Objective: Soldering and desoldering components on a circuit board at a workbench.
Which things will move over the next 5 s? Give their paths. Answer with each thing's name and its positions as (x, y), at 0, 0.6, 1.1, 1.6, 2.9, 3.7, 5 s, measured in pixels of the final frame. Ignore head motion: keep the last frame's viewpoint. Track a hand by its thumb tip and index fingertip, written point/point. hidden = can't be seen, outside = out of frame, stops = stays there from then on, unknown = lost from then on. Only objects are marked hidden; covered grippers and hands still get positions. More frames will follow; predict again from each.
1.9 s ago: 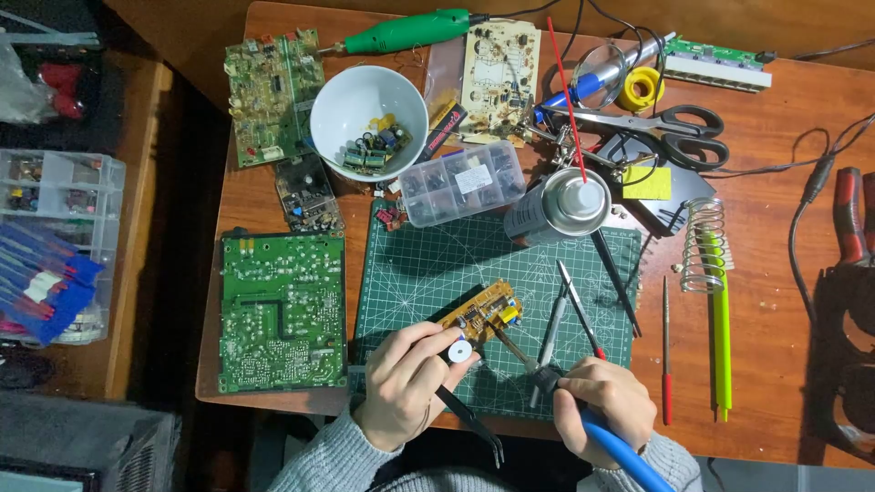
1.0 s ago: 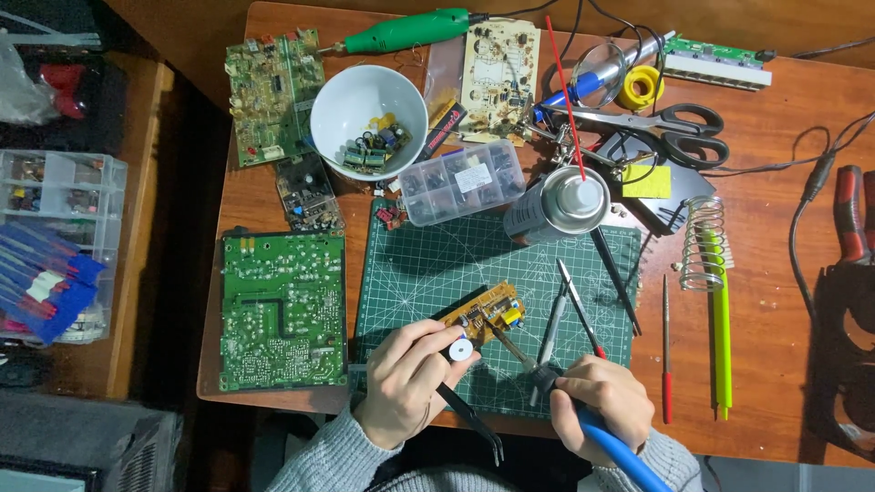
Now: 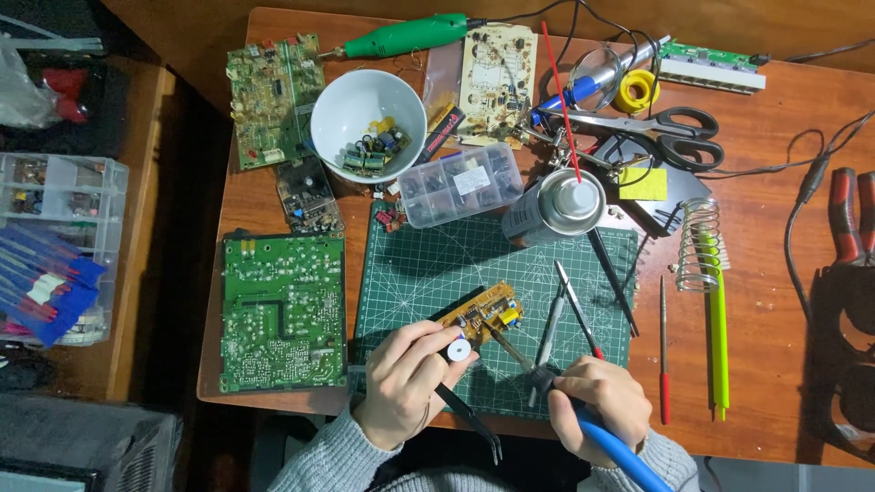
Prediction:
blue-handled soldering iron: (574, 411) (575, 411) (582, 412) (611, 417) (623, 386) (689, 421) (704, 324)
small brown circuit board with white disc: (481, 321) (481, 321) (481, 319) (475, 317) (489, 317) (486, 301) (474, 297)
black curved tweezers: (463, 413) (462, 412) (462, 408) (454, 389) (456, 417) (466, 359) (435, 350)
left hand: (476, 354)/(440, 368) (476, 355)/(444, 365) (478, 356)/(438, 369) (469, 345)/(437, 354) (485, 353)/(448, 365) (467, 324)/(449, 319) (427, 353)/(417, 350)
right hand: (553, 386)/(558, 394) (553, 386)/(559, 396) (563, 386)/(566, 395) (601, 396)/(600, 393) (611, 381)/(625, 363) (681, 422)/(695, 410) (551, 355)/(567, 323)

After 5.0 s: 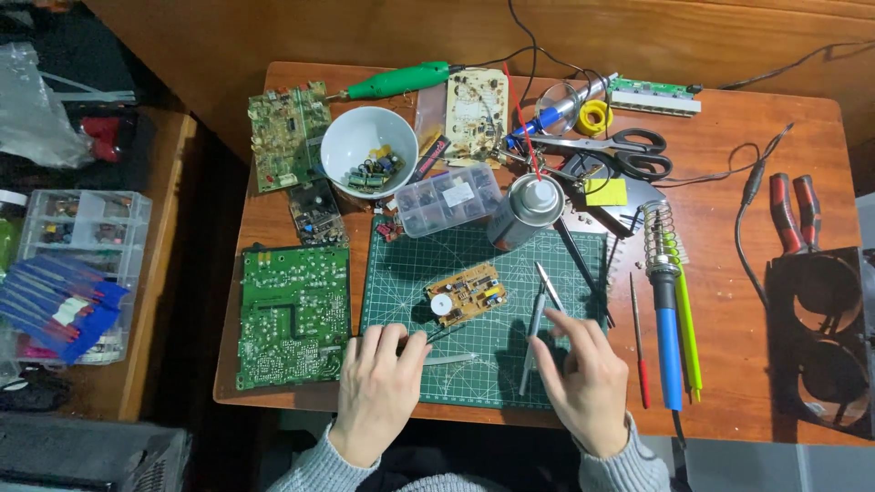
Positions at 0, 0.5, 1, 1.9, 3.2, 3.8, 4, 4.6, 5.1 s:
silver craft knife: (532, 339) (536, 326) (554, 365) (531, 404) (520, 401) (524, 410) stops
thin flat grey strip: (418, 362) (417, 361) (430, 361) (436, 360) (432, 368) stops
left hand: (425, 346)/(416, 344) (461, 358)/(452, 358) (485, 354)/(475, 356) (490, 354)/(481, 357) (475, 359)/(482, 366) (481, 355)/(477, 377) (485, 354)/(477, 375) stops
right hand: (536, 342)/(548, 313) (526, 320)/(540, 313) (557, 345)/(556, 329) (506, 373)/(516, 381) (503, 362)/(517, 385) (507, 376)/(508, 383) (506, 371)/(512, 384) stops

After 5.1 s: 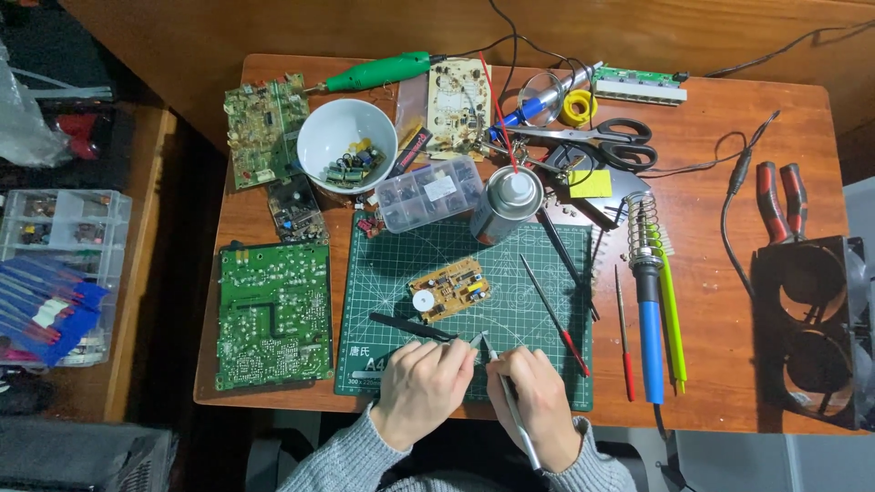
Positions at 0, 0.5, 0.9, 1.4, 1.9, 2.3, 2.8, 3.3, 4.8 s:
black curved tweezers: (413, 327) (413, 327) (413, 330) (425, 350) (428, 342) (448, 334) (444, 340) stops
thin flat grey strip: (417, 366) (385, 382) (354, 371) stops
left hand: (473, 348)/(458, 366) (441, 365)/(429, 368) (433, 337)/(433, 329) (451, 350)/(455, 355) (440, 342)/(453, 323) (465, 338)/(464, 314) (445, 337)/(462, 325) stops

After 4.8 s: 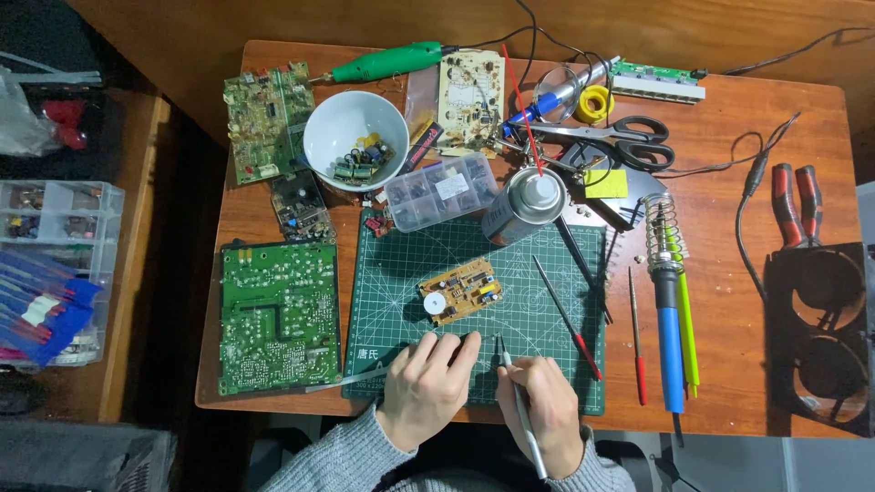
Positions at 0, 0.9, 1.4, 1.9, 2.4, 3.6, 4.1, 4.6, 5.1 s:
blue-handled soldering iron: (667, 305) (667, 305) (667, 305) (667, 305) (667, 305) (667, 305) (664, 376) (572, 373) (573, 340)
black curved tweezers: (457, 350) (455, 350) (455, 351) (457, 348) (459, 346) (408, 331) (404, 332) (395, 308) (411, 295)
silver craft knife: (522, 410) (520, 408) (519, 407) (517, 409) (526, 414) (517, 361) stops
left hand: (464, 344)/(473, 336) (464, 343)/(472, 337) (467, 341)/(474, 337) (476, 348)/(476, 338) (467, 343)/(474, 335) (432, 328)/(432, 314) (432, 324)/(432, 311) (427, 298)/(428, 287) (425, 289)/(437, 279)
right hand: (504, 372)/(510, 379) (500, 371)/(508, 379) (501, 370)/(508, 379) (503, 367)/(508, 385) (506, 380)/(516, 392) (621, 333)/(669, 285) (662, 394)/(662, 356) (547, 381)/(566, 332) (559, 332)/(563, 326)

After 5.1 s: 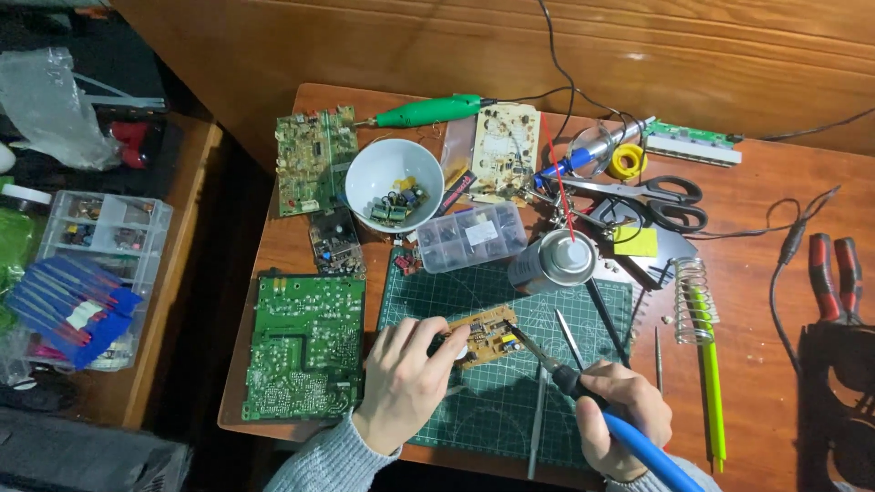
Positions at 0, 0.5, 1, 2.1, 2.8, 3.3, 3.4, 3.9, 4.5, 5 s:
blue-handled soldering iron: (597, 405) (583, 405) (593, 410) (636, 444) (592, 438) (595, 435) (602, 438) (590, 437) (601, 439) (571, 430)
small brown circuit board with white disc: (481, 336) (483, 334) (484, 334) (487, 347) stops
left hand: (451, 337)/(464, 328) (458, 341)/(466, 325) (465, 333)/(470, 325) (473, 355)/(475, 345) (468, 346)/(477, 335) (469, 343)/(472, 332) (469, 349)/(472, 336) (466, 359)/(469, 346) (461, 351)/(474, 341) (457, 342)/(470, 338)
right hand: (584, 397)/(589, 389) (572, 393)/(570, 399) (582, 400)/(582, 395) (633, 439)/(634, 424) (583, 434)/(586, 439) (586, 426)/(587, 425) (595, 428)/(595, 425) (578, 423)/(577, 425) (588, 425)/(591, 425) (558, 417)/(559, 422)

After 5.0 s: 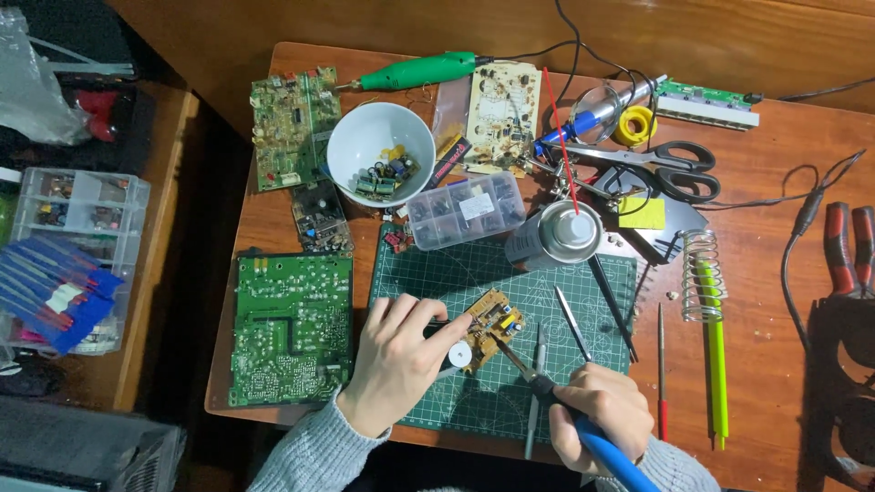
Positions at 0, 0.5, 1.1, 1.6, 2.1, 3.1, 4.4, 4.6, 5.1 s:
right hand: (557, 400)/(558, 404) (548, 395)/(549, 399) (549, 395)/(547, 399) (544, 395)/(544, 396) (538, 395)/(540, 393) (547, 396)/(544, 397) (546, 399)/(545, 399) (540, 400)/(540, 399) (537, 401)/(540, 397)

